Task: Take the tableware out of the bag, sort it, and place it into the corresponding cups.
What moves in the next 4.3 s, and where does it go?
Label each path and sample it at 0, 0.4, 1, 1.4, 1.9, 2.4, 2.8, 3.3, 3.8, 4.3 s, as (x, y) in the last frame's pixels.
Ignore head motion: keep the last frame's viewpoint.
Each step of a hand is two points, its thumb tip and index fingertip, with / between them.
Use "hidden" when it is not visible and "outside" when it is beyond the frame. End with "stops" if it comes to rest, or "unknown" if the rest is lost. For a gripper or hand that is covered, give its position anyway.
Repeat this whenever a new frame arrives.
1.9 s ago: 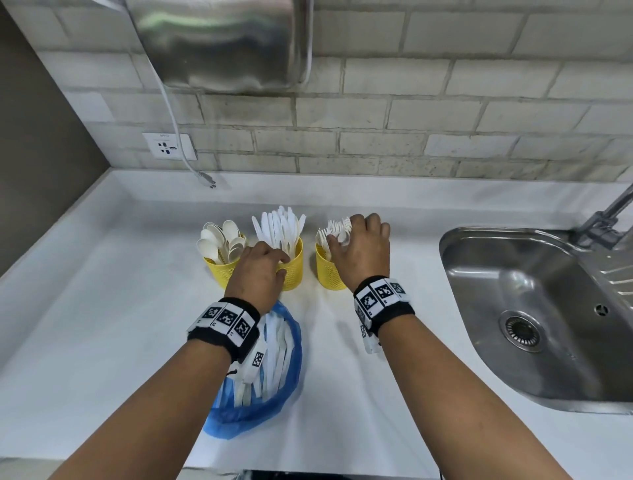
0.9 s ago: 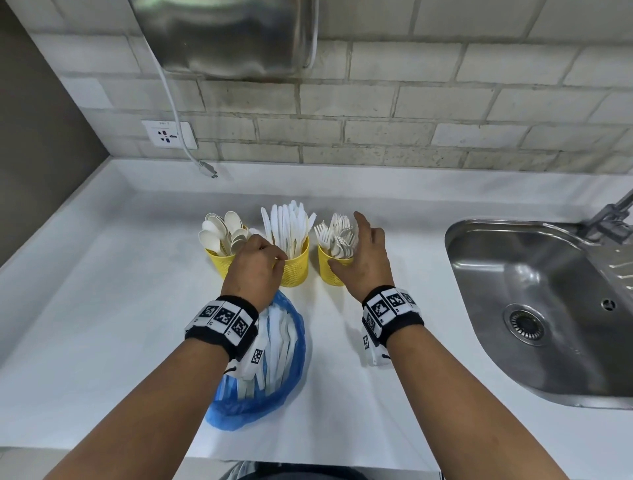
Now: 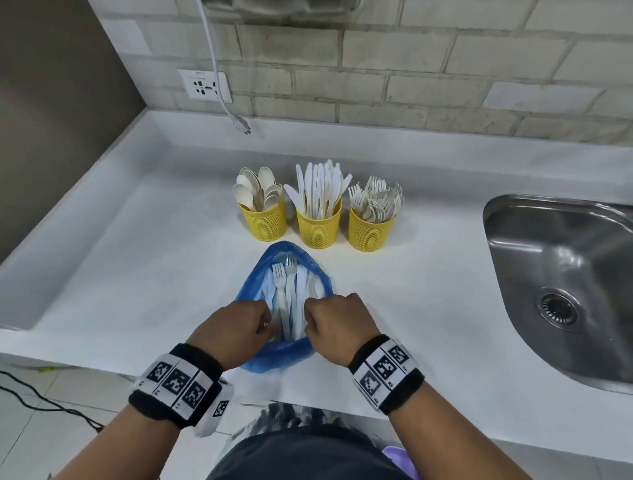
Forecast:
blue plastic bag: (284, 309) (283, 313) (286, 305) (294, 303) (299, 303) (298, 299) (309, 301) (296, 308) stops
bunch of mixed white plastic cutlery: (290, 297) (290, 297) (289, 289) (296, 286) (304, 288) (303, 291) (281, 278) (259, 247) (251, 196) (303, 206)
left hand: (273, 321)/(266, 325) (275, 303)/(252, 309) (297, 305)/(262, 281) (287, 309)/(268, 280) (294, 307)/(292, 287) (293, 307)/(292, 299) (290, 294)/(287, 279) (277, 252)/(274, 246) (291, 209)/(293, 207) (333, 238)/(334, 216)
right hand: (313, 318)/(316, 321) (324, 318)/(325, 315) (322, 322)/(295, 295) (336, 304)/(330, 274) (336, 275)/(329, 266) (328, 261)/(339, 252) (366, 274)/(362, 264) (303, 306)/(310, 285) (318, 257)/(300, 257) (313, 227)/(293, 217)

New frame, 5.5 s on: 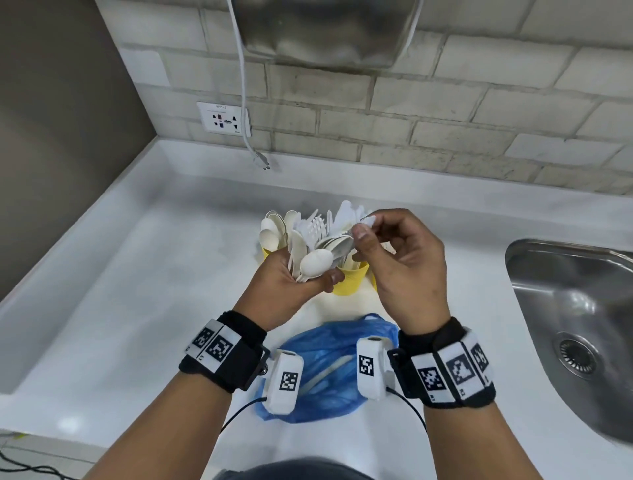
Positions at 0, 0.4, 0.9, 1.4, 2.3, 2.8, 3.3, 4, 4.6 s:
bunch of white plastic knives: hidden hidden (351, 240) (354, 241) (361, 254) (352, 255) (411, 237) (400, 228) (400, 230)
left hand: (338, 274)/(335, 269) (331, 274)/(334, 265) (330, 275)/(333, 267) (333, 270)/(335, 259) (332, 268)/(334, 257) (332, 269)/(334, 260) (333, 266)/(333, 262) (338, 267)/(342, 257) (341, 268)/(347, 262)
right hand: (359, 230)/(366, 228) (361, 228)/(371, 225) (351, 240)/(361, 235) (355, 233)/(362, 235) (363, 237)/(363, 237) (356, 239)/(355, 244) (428, 212)/(416, 210) (375, 227)/(382, 238) (397, 217)/(374, 233)

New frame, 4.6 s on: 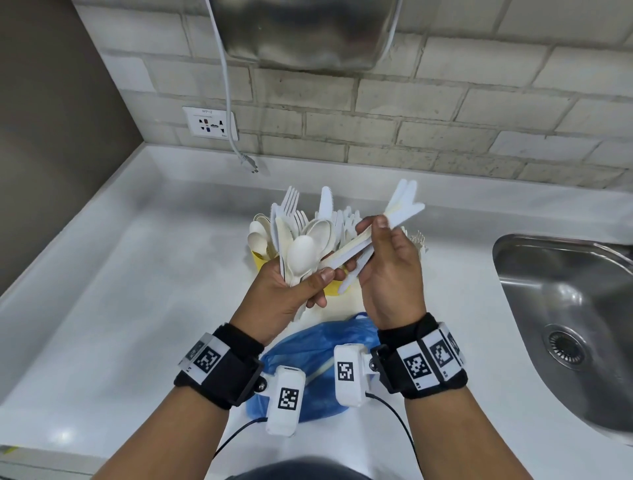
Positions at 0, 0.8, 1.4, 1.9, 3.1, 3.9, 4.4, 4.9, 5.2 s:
blue plastic bag: (315, 367) (315, 367) (315, 367) (315, 367) (315, 367) (315, 367) (318, 362) (326, 364) (339, 366)
bunch of mixed white plastic cutlery: (302, 249) (317, 264) (323, 263) (311, 244) (327, 260) (312, 329) (309, 303) (310, 301) (342, 318)
bunch of white plastic knives: (384, 230) (398, 225) (421, 215) (442, 206) (412, 202) (485, 249) (358, 300) (383, 292) (449, 276)
left hand: (327, 269)/(333, 262) (344, 290)/(343, 281) (342, 283)/(341, 295) (324, 261)/(320, 264) (334, 276)/(336, 259) (305, 338)/(299, 333) (303, 318)/(294, 301) (317, 317)/(317, 315) (347, 339)/(334, 327)
right hand: (380, 217)/(358, 233) (356, 233)/(341, 233) (401, 198)/(382, 220) (396, 195)/(397, 214) (384, 205)/(388, 208) (456, 228)/(454, 251) (355, 316)/(358, 330) (375, 304)/(368, 315) (422, 275)/(418, 297)

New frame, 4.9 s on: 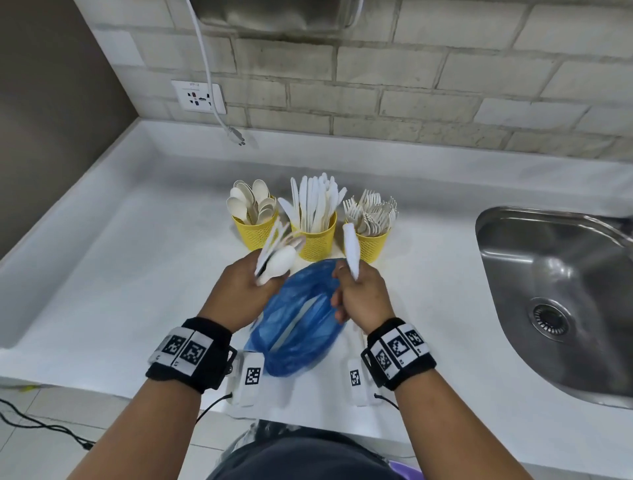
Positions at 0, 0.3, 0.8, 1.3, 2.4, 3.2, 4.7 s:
blue plastic bag: (297, 319) (309, 320) (306, 315) (313, 311) stops
bunch of mixed white plastic cutlery: (277, 257) (310, 274) (311, 297) (309, 285) (250, 222) (276, 211) (255, 182)
bunch of white plastic knives: (351, 252) (409, 234) (417, 233) (383, 240) (413, 221) (356, 174) (331, 202)
left hand: (284, 272)/(284, 269) (312, 293)/(302, 284) (296, 314)/(291, 307) (308, 312)/(302, 307) (279, 218)/(287, 235) (304, 208)/(308, 217) (282, 181)/(288, 187)
right hand: (342, 263)/(336, 274) (385, 234)/(379, 255) (390, 233)/(390, 253) (361, 250)/(362, 258) (416, 191)/(409, 211) (334, 163)/(324, 195) (320, 218)/(315, 222)

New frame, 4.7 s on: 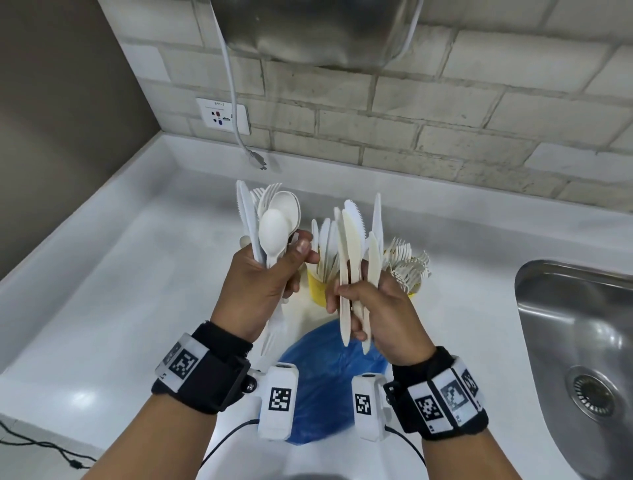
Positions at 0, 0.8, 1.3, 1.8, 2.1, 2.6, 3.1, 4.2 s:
bunch of mixed white plastic cutlery: (270, 238) (323, 250) (330, 259) (328, 262) (321, 264) (323, 265) (307, 266) (247, 224)
bunch of white plastic knives: (357, 269) (423, 236) (415, 216) (430, 217) (442, 221) (434, 221) (472, 242) (331, 297)
left hand: (302, 239)/(308, 243) (320, 267)/(313, 252) (305, 277)/(309, 246) (302, 278)/(306, 258) (296, 284)/(298, 261) (302, 287)/(305, 260) (301, 280)/(296, 256) (287, 217)/(284, 250)
right hand: (343, 285)/(336, 292) (359, 245)/(367, 265) (362, 244)/(367, 261) (382, 233)/(385, 254) (381, 231)/(378, 247) (399, 234)/(392, 248) (461, 216)/(448, 215) (309, 329)/(328, 346)

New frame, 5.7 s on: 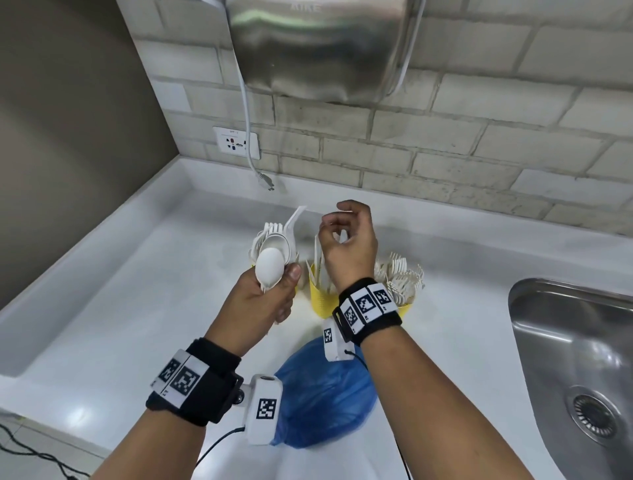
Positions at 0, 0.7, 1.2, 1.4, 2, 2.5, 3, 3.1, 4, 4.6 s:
bunch of mixed white plastic cutlery: (272, 257) (297, 262) (312, 270) (309, 274) (307, 273) (313, 273) (321, 275) (323, 275) (316, 266) (305, 261)
bunch of white plastic forks: hidden hidden (346, 254) (342, 257) (332, 271) (342, 265) (362, 259) (364, 251) (351, 233) (434, 258)
left hand: (298, 266)/(290, 291) (319, 273)/(334, 282) (346, 296)/(341, 303) (344, 298)/(346, 314) (328, 273)/(346, 312) (333, 275)/(352, 317) (344, 276)/(350, 305) (350, 281)/(345, 307) (341, 275)/(336, 297) (328, 266)/(341, 278)
right hand: (326, 232)/(336, 212) (356, 235)/(344, 218) (351, 252)/(350, 251) (342, 254)/(339, 275) (334, 264)/(335, 246) (334, 241)/(327, 232) (364, 228)/(366, 224) (357, 231)/(360, 220) (348, 243)/(338, 233) (445, 218)/(437, 236)

